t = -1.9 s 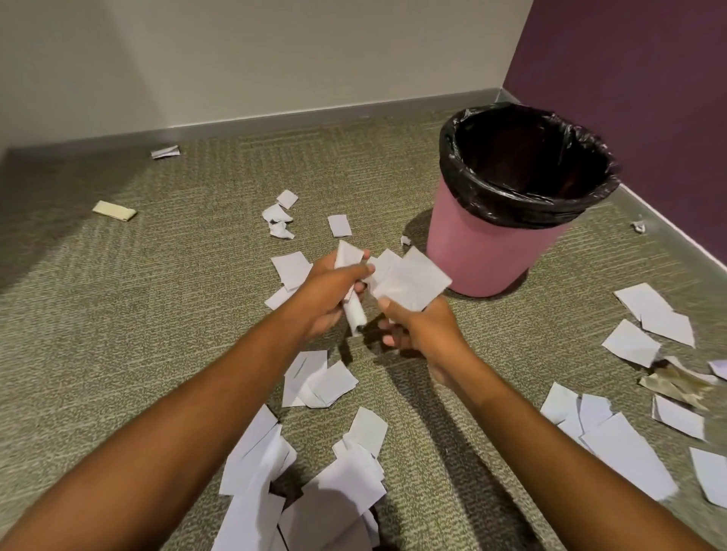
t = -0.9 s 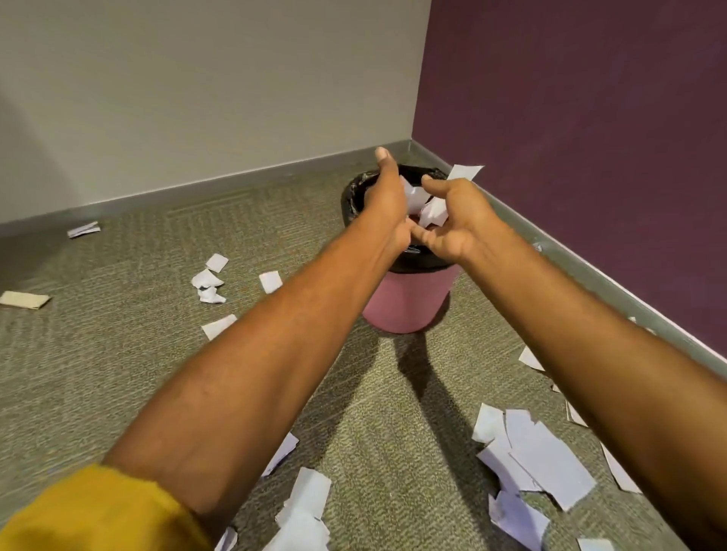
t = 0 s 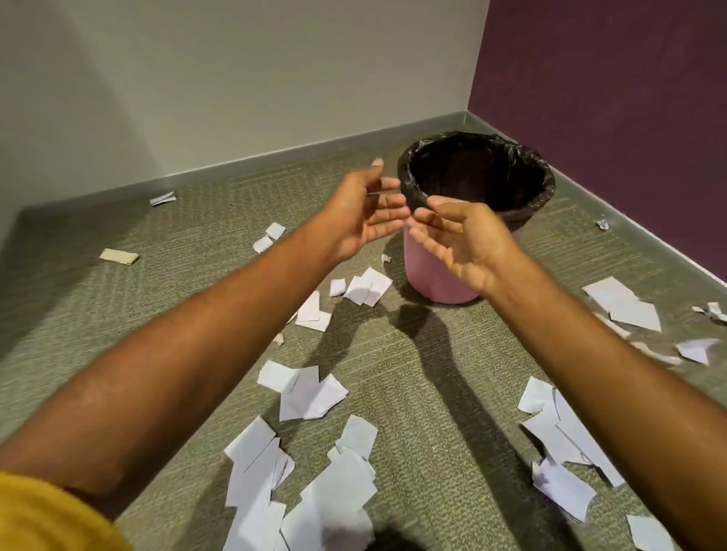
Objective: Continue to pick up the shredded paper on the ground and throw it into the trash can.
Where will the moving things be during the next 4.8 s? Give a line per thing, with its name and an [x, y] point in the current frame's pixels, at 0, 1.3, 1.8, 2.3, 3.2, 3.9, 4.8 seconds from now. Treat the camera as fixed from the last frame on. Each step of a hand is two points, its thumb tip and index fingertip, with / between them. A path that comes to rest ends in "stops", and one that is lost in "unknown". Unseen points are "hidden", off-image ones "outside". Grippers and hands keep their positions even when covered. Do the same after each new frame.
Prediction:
bunch of torn white paper: [311, 394] [324, 402] [328, 382] [314, 386] [382, 296] [446, 176] hidden
square white paper scraps: [357, 437] [357, 437] [337, 487] [358, 452] [422, 283] [499, 183] hidden
left hand: [380, 167]/[399, 189] [308, 410]/[341, 374] [321, 388]/[330, 383] [300, 360]/[319, 349] [393, 271]/[388, 274] [417, 108]/[469, 167] [403, 344]/[407, 350]
right hand: [433, 211]/[425, 205] [371, 422]/[367, 425] [341, 511]/[327, 466] [360, 455]/[368, 435] [421, 287]/[412, 281] [509, 134]/[477, 164] [406, 339]/[400, 330]

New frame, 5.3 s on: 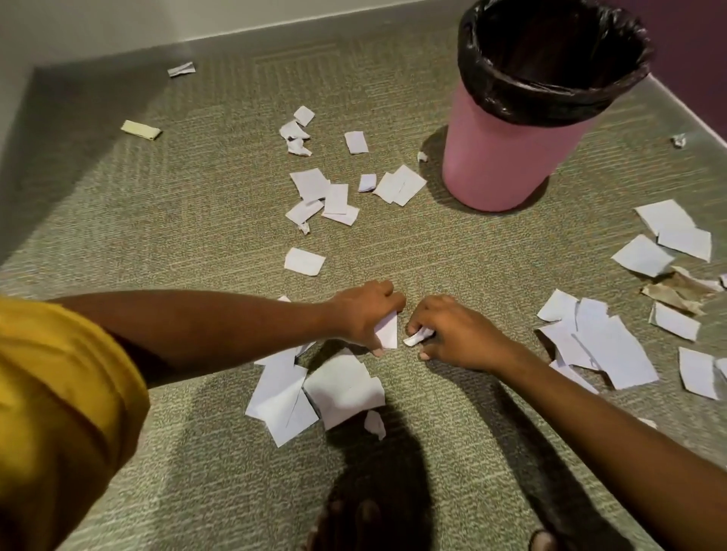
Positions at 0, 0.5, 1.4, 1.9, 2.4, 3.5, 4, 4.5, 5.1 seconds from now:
small white paper rectangle: [387, 332] [381, 331] [386, 330] [395, 320] [356, 320] [349, 330] [348, 285] hidden hidden
curled white paper strip: [418, 336] [395, 358] [388, 367] [392, 356] [387, 352] [386, 366] [395, 330] [491, 191] [600, 82]
stack of large white paper scraps: [343, 389] [343, 389] [343, 389] [343, 389] [343, 389] [343, 376] [349, 339] [426, 190] [553, 34]
left hand: [381, 351]/[395, 306] [364, 327]/[380, 314] [377, 329]/[377, 320] [387, 316]/[381, 311] [356, 337]/[351, 322] [343, 352]/[344, 339] [342, 308]/[351, 295] [413, 180]/[439, 177] outside/[567, 17]
right hand: [421, 355]/[413, 332] [390, 379]/[391, 347] [402, 373]/[396, 363] [389, 367]/[386, 361] [379, 364]/[374, 360] [363, 389]/[391, 379] [374, 348]/[379, 341] [456, 192]/[463, 195] [580, 60]/[575, 47]

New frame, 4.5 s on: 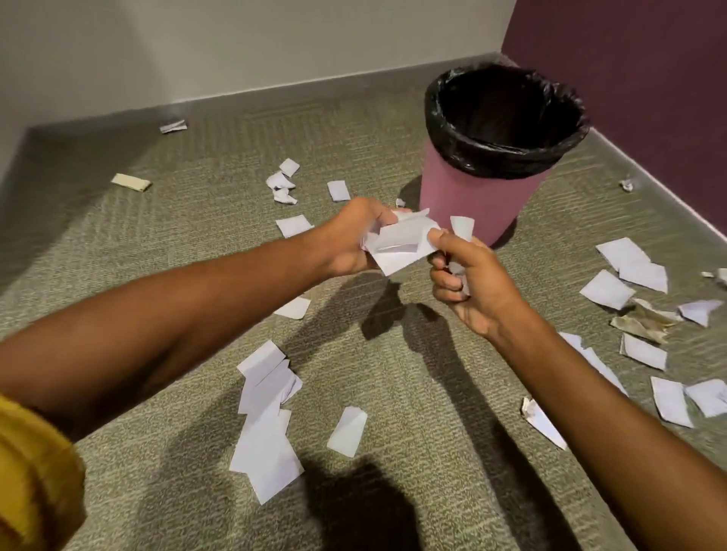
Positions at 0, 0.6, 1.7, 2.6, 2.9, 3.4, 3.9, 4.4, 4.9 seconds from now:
curled white paper strip: [460, 239] [542, 149] hidden hidden hidden hidden hidden hidden hidden
stack of large white paper scraps: [401, 240] [498, 115] hidden hidden hidden hidden hidden hidden hidden
bunch of wide white paper scraps: [266, 457] [266, 457] [266, 457] [266, 457] [266, 457] [272, 454] [277, 455] [268, 441] [345, 311]
small oblong white paper scrap: [348, 432] [348, 432] [348, 432] [348, 432] [345, 433] [326, 406] [303, 449] [286, 435] [364, 295]
left hand: [391, 229]/[414, 225] [472, 72]/[511, 97] [465, 21]/[481, 85] [349, 293]/[356, 296] [302, 361]/[302, 356] [285, 428]/[250, 427] [273, 444]/[252, 437] [257, 430]/[255, 437] [320, 324]/[325, 327]
right hand: [429, 240]/[436, 242] [524, 130]/[520, 119] [559, 89]/[538, 107] [357, 336]/[355, 314] [348, 440]/[326, 409] [328, 420]/[328, 408] [284, 478]/[304, 445] [273, 446]/[288, 433] [346, 323]/[341, 303]

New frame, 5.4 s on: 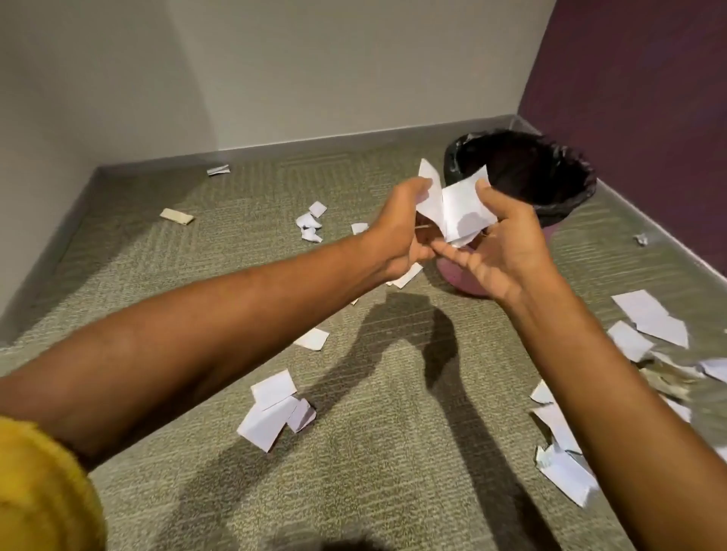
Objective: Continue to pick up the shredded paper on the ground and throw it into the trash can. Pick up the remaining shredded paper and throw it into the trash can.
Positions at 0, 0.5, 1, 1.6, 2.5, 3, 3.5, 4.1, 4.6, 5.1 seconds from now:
bunch of wide white paper scraps: [454, 207] [551, 177] hidden hidden hidden hidden hidden hidden hidden hidden
overlapping white paper scraps: [268, 411] [268, 411] [268, 411] [268, 411] [270, 399] [273, 390] [309, 337] [461, 165] hidden hidden
small folded white paper scrap: [301, 415] [301, 415] [301, 415] [301, 415] [300, 413] [309, 408] [348, 354] [492, 184] hidden hidden
left hand: [430, 190]/[442, 202] [475, 104]/[501, 160] [411, 153]/[437, 198] [290, 400]/[288, 372] [275, 380]/[276, 363] [268, 424]/[257, 391] [315, 343]/[314, 351] [457, 139]/[486, 164] [492, 109]/[496, 165] [566, 230]/[567, 244]
right hand: [476, 190]/[462, 196] [591, 112]/[555, 159] [544, 152]/[515, 172] [348, 320]/[349, 318] [295, 410]/[305, 393] [305, 407]/[313, 404] [345, 353]/[342, 344] [492, 160]/[484, 165] [550, 141]/[537, 167] [585, 222]/[590, 222]

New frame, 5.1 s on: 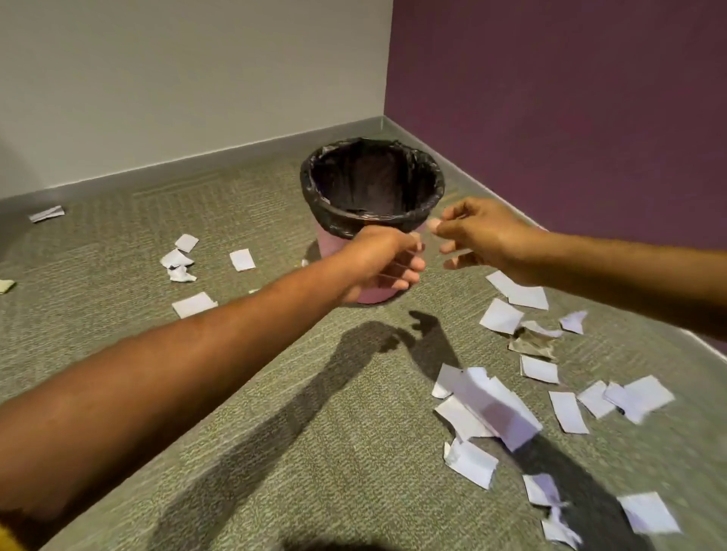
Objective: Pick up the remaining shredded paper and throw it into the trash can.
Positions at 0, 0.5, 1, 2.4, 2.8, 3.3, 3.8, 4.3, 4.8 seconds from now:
bunch of large torn white sheets: [500, 407] [500, 407] [485, 400] [493, 406] [504, 348] [478, 196] [419, 172] hidden hidden
bunch of creased white paper scraps: [453, 400] [453, 400] [455, 393] [450, 386] [449, 350] [435, 201] [372, 165] hidden hidden
left hand: [418, 238]/[422, 251] [476, 433]/[458, 398] [453, 405]/[453, 401] [452, 395]/[436, 366] [461, 354]/[457, 346] [446, 192]/[465, 183] [340, 109]/[405, 141] [361, 128]/[395, 164] [485, 301]/[488, 303]
right hand: [431, 229]/[439, 227] [498, 395]/[493, 381] [492, 422]/[478, 386] [502, 438]/[503, 398] [506, 352]/[505, 340] [482, 203]/[473, 196] [427, 154]/[418, 161] [423, 167]/[421, 182] [504, 298]/[496, 294]

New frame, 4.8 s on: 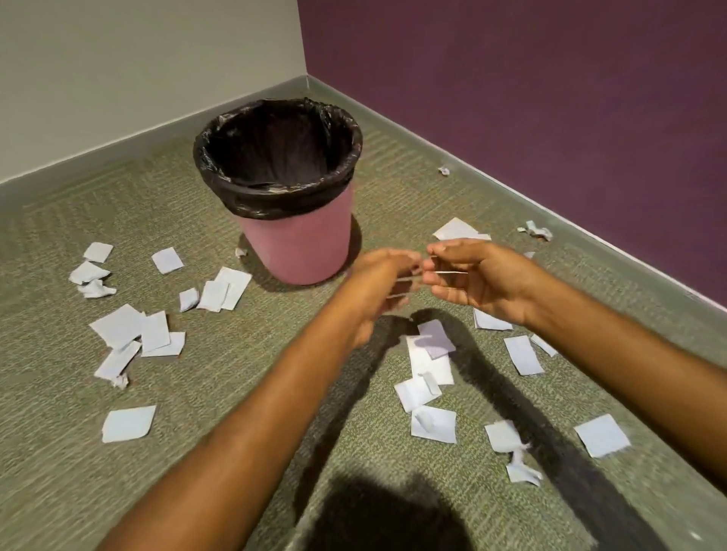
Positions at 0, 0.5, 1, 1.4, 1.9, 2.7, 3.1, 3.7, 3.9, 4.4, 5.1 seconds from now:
creased white paper square: [417, 391] [426, 385] [420, 381] [424, 381] [435, 418] [430, 392] [428, 395] [428, 395] [424, 388] [417, 325] [293, 137]
white paper piece with crumpled corner: [434, 424] [434, 424] [434, 424] [434, 424] [443, 432] [444, 408] [443, 412] [441, 412] [442, 404] [442, 318] [314, 120]
bunch of small white paper scraps: [503, 436] [503, 436] [507, 444] [555, 431] [577, 476] [612, 440] [611, 439] [603, 445] [587, 429] [484, 328] [356, 139]
flat white paper square: [602, 435] [602, 435] [602, 435] [602, 435] [602, 435] [599, 436] [599, 436] [601, 442] [582, 424] hidden hidden
left hand: [416, 263]/[422, 264] [434, 400]/[421, 369] [422, 386]/[416, 379] [431, 388]/[422, 375] [447, 430]/[433, 416] [443, 393]/[429, 404] [442, 397]/[432, 405] [442, 397]/[431, 407] [439, 390]/[434, 401] [434, 309]/[451, 316] [323, 117]/[337, 129]
right hand: [437, 256]/[428, 253] [499, 436]/[491, 413] [505, 449]/[510, 433] [573, 438]/[553, 431] [565, 491]/[580, 479] [602, 465]/[618, 429] [600, 465]/[616, 426] [606, 462]/[608, 446] [579, 440]/[587, 429] [474, 317]/[464, 316] [373, 94]/[332, 125]

